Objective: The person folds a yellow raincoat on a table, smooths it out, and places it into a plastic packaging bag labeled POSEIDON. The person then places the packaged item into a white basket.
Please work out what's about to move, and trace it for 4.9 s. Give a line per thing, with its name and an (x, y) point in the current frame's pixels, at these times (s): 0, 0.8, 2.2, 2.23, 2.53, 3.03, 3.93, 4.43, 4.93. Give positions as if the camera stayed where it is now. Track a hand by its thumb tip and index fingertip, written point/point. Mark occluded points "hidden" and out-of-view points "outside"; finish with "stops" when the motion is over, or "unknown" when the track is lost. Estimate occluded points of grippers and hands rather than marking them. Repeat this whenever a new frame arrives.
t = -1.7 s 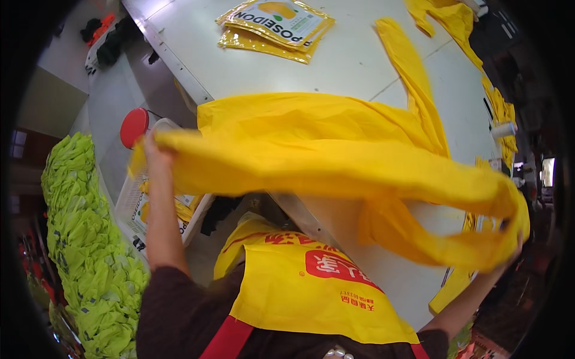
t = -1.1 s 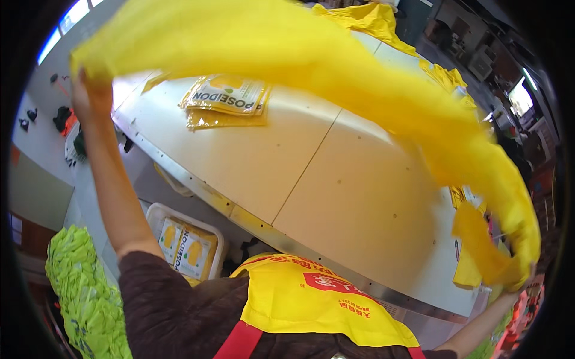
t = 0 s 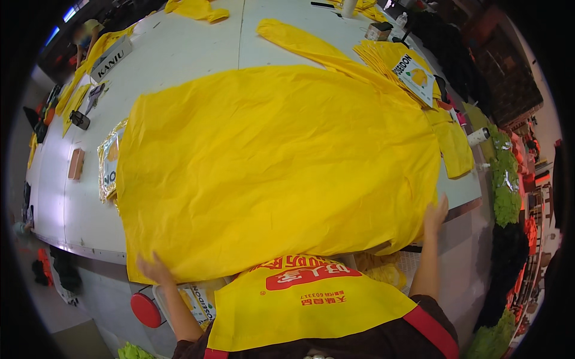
yellow raincoat: (283, 166) (246, 141) (259, 129) (260, 129) (291, 129) (297, 130) (325, 137) (344, 151) (343, 145)
left hand: (153, 255)/(137, 256) (132, 111)/(126, 114) (117, 76)/(105, 86) (129, 75)/(119, 79) (198, 129)/(188, 113) (215, 130)/(201, 116) (238, 126)/(224, 109) (209, 137)/(189, 133) (177, 161)/(159, 160)
right hand: (429, 204)/(441, 194) (347, 77)/(355, 76) (342, 68)/(340, 69) (340, 69)/(339, 69) (338, 96)/(352, 88) (367, 88)/(369, 85) (396, 136)/(411, 128) (429, 149)/(424, 149) (431, 139)/(437, 135)

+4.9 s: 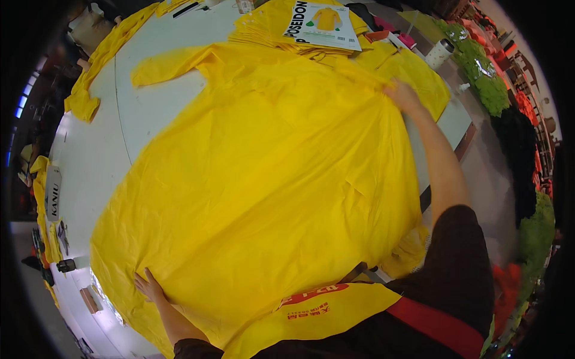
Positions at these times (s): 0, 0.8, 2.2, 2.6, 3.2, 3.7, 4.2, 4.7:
yellow raincoat: (265, 180) (259, 198) (222, 252) (216, 253) (244, 249) (212, 275) (207, 275) (209, 285)
left hand: (145, 270)/(134, 274) (180, 308)/(164, 309) (295, 289)/(287, 272) (170, 305)/(163, 306) (205, 342)/(207, 342) (196, 334)/(204, 335) (193, 308)/(191, 300) (224, 330)/(219, 323)
right hand: (380, 94)/(385, 83) (357, 150)/(371, 126) (350, 252)/(344, 239) (357, 255)/(346, 245) (373, 220)/(371, 203) (338, 211)/(335, 185) (315, 284)/(299, 266) (319, 284)/(299, 269)

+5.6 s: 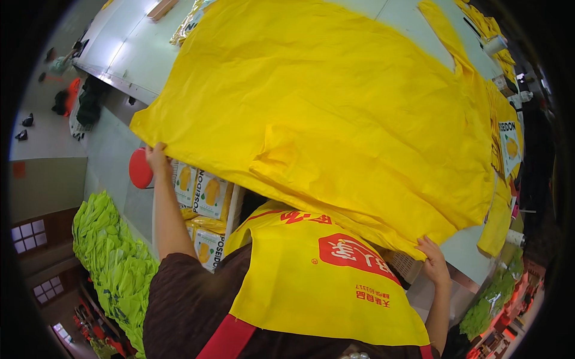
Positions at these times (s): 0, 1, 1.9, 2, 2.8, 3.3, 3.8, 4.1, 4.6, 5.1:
yellow raincoat: (332, 121) (330, 96) (370, 101) (372, 107) (371, 108) (381, 109) (398, 117) (402, 119) (369, 107) (366, 111)
left hand: (164, 143)/(158, 136) (255, 76)/(247, 61) (222, 117)/(232, 101) (218, 121)/(227, 108) (438, 134)/(446, 125) (450, 137)/(449, 111) (399, 71)/(409, 77) (338, 19)/(351, 21) (303, 48)/(297, 46) (287, 73)/(284, 76)
right hand: (427, 258)/(418, 246) (442, 165)/(445, 166) (427, 208)/(430, 192) (425, 214)/(428, 198) (450, 74)/(451, 65) (489, 71)/(482, 66) (448, 131)/(458, 112) (476, 166)/(480, 155) (460, 168)/(462, 163) (435, 145)/(449, 134)

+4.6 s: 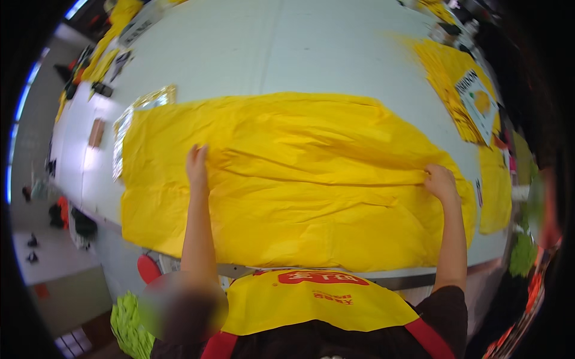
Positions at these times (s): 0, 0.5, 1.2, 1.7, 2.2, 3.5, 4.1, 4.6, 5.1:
yellow raincoat: (292, 180) (294, 181) (283, 178) (272, 176) (272, 178) (259, 210) (255, 209) (252, 203) (232, 209)
left hand: (207, 149)/(203, 147) (207, 180)/(208, 180) (185, 128)/(176, 118) (194, 112)/(192, 98) (178, 118)/(179, 114) (157, 231)/(155, 221) (171, 185)/(160, 171) (156, 200)/(152, 194) (152, 208)/(157, 189)
right hand: (428, 175)/(428, 168) (389, 167)/(400, 144) (371, 112)/(375, 96) (385, 115)/(389, 99) (407, 123)/(408, 113) (420, 239)/(416, 215) (233, 222)/(225, 198) (187, 191)/(194, 177) (177, 245)/(180, 229)

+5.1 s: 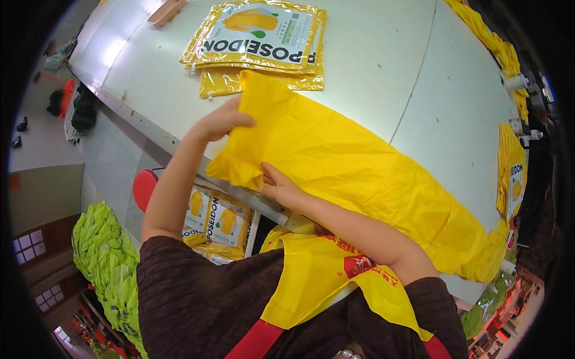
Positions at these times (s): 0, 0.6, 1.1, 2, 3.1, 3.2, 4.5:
yellow raincoat: (364, 175) (391, 190) (417, 213) (419, 220) (417, 220) (414, 220) (441, 226)
left hand: (254, 125)/(262, 105) (296, 148)/(294, 135) (309, 178)/(310, 160) (383, 199)/(388, 194) (409, 205)/(420, 180) (408, 206)/(418, 180) (464, 228)/(467, 210)
right hand: (258, 184)/(260, 165) (328, 136)/(320, 137) (298, 145)/(301, 142) (449, 234)/(447, 222) (445, 217)/(461, 211) (444, 217)/(459, 211) (422, 199)/(413, 182)

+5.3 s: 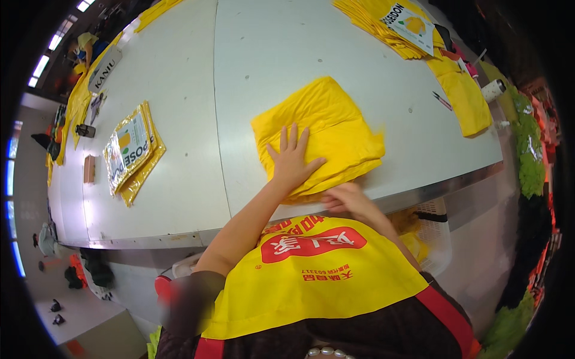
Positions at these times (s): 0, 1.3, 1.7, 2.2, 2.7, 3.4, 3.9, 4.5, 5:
yellow raincoat: (319, 139) (266, 166) (267, 164) (263, 169) (302, 155) (337, 148) (330, 150) (324, 151) (324, 149)
POSEIDON plastic packaging bag: (128, 146) (128, 146) (128, 146) (128, 146) (128, 146) (144, 151) (184, 157) (192, 155) (193, 155)
left hand: (323, 160)/(306, 131) (258, 208)/(261, 197) (252, 204)/(255, 193) (264, 176)/(263, 167) (172, 135)/(169, 129) (165, 154)/(162, 153) (185, 177)/(184, 166) (195, 203)/(193, 196) (194, 204)/(192, 197)
right hand: (334, 177)/(327, 180) (285, 180)/(285, 174) (276, 131)/(283, 129) (251, 168)/(258, 149) (306, 158)/(301, 137) (340, 147)/(338, 126) (332, 147)/(333, 129) (323, 147)/(328, 128) (324, 148)/(330, 129)

